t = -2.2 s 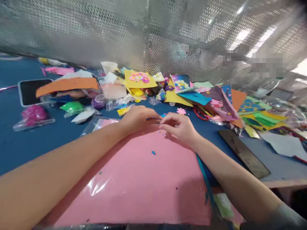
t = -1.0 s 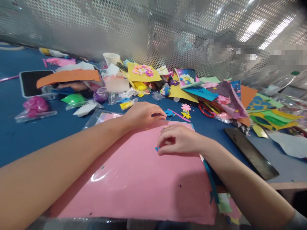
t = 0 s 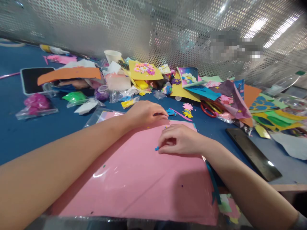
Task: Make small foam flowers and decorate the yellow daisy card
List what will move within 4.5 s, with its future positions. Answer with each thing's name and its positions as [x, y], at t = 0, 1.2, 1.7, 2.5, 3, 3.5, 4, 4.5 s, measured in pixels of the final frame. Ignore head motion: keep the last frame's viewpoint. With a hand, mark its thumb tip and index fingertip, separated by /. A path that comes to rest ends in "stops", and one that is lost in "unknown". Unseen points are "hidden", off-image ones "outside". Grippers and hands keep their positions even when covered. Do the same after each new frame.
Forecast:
left hand: [165, 116]/[166, 118] [168, 111]/[170, 113] [169, 113]/[170, 114] [170, 114]/[171, 114] [170, 114]/[171, 114] [169, 114]/[171, 114] [165, 107]/[169, 109] [162, 109]/[166, 108]
right hand: [159, 151]/[161, 151] [168, 134]/[165, 134] [158, 153]/[160, 151] [158, 150]/[158, 148] [160, 147]/[157, 150] [162, 147]/[157, 150] [169, 122]/[165, 124] [184, 114]/[183, 117]

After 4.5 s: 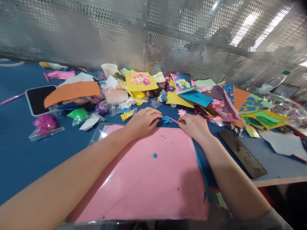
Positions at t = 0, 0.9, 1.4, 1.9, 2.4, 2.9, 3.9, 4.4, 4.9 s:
pink plastic sculpting tool: [175, 121] [180, 133] [168, 135] [167, 137] [173, 141] [175, 142] [175, 148] [175, 143] [178, 141]
left hand: [159, 119]/[163, 118] [156, 118]/[163, 121] [155, 134]/[158, 138] [155, 153]/[156, 153] [155, 152]/[158, 152] [156, 155]/[157, 152] [157, 155]/[156, 152] [158, 153]/[155, 153] [157, 153]/[158, 151]
right hand: [180, 121]/[179, 123] [172, 134]/[174, 131] [158, 139]/[163, 142] [155, 142]/[161, 149] [161, 147]/[161, 149] [161, 148]/[163, 150] [162, 151]/[164, 154] [162, 149]/[163, 153] [163, 148]/[164, 152]

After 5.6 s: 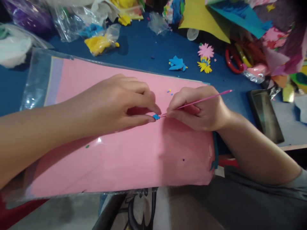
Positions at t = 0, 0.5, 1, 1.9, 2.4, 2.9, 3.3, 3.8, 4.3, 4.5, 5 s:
pink plastic sculpting tool: [198, 102] [193, 106] [197, 100] [193, 107] [192, 107] [192, 109] [190, 114] [196, 102] [193, 108] [194, 106] [194, 109]
left hand: [154, 114]/[158, 113] [154, 114]/[160, 114] [154, 113]/[159, 114] [152, 113]/[158, 117] [151, 113]/[158, 116] [153, 114]/[155, 117] [153, 114]/[155, 118] [153, 117]/[155, 113] [154, 117]/[156, 113] [152, 114]/[157, 115] [152, 116]/[157, 119]
right hand: [168, 114]/[169, 118] [165, 115]/[166, 119] [169, 111]/[169, 116] [164, 115]/[165, 120] [166, 114]/[165, 120] [165, 115]/[164, 121] [165, 118]/[165, 123] [167, 111]/[168, 116] [167, 113]/[165, 118] stops

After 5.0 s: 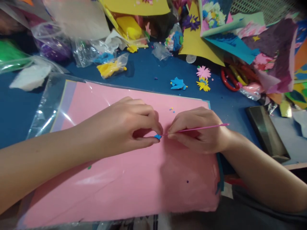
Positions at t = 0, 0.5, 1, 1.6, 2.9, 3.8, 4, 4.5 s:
pink plastic sculpting tool: [197, 129] [195, 131] [196, 130] [195, 139] [200, 125] [194, 135] [194, 139] [197, 137]

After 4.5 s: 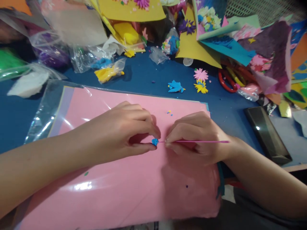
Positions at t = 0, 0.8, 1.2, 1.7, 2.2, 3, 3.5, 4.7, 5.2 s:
pink plastic sculpting tool: [195, 141] [199, 149] [194, 147] [194, 145] [209, 127] [189, 146] [190, 144] [176, 124] [179, 128]
left hand: [155, 141]/[159, 140] [156, 142]/[158, 140] [155, 143]/[159, 140] [155, 141]/[159, 140] [155, 144]/[158, 137] [151, 141]/[159, 141] [151, 141]/[160, 143] [158, 126]/[154, 121] [150, 121]/[141, 124]
right hand: [170, 141]/[170, 147] [172, 145]/[172, 149] [170, 143]/[169, 147] [170, 143]/[169, 148] [174, 132]/[176, 136] [166, 146]/[169, 152] [166, 145]/[167, 150] [164, 119]/[159, 120] [166, 119]/[169, 126]

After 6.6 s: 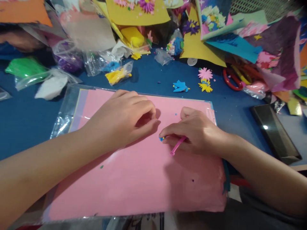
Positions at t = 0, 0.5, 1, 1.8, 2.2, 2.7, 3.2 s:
small blue foam flower: [162, 139] [162, 139] [162, 139] [162, 137] [164, 137] [167, 135] [168, 134]
pink plastic sculpting tool: [178, 144] [177, 143] [208, 135] [195, 121] [203, 100] [184, 120] [186, 125]
left hand: [158, 119]/[144, 124] [158, 120]/[145, 123] [156, 119]/[154, 118] [161, 141]/[167, 132] [159, 136]/[161, 140] [162, 134]/[162, 139] [160, 135]/[159, 138]
right hand: [164, 138]/[163, 139] [166, 136]/[165, 138] [183, 131]/[170, 135] [179, 131]/[175, 137] [189, 101]/[174, 112] [169, 132]/[173, 132] [172, 138]/[173, 137]

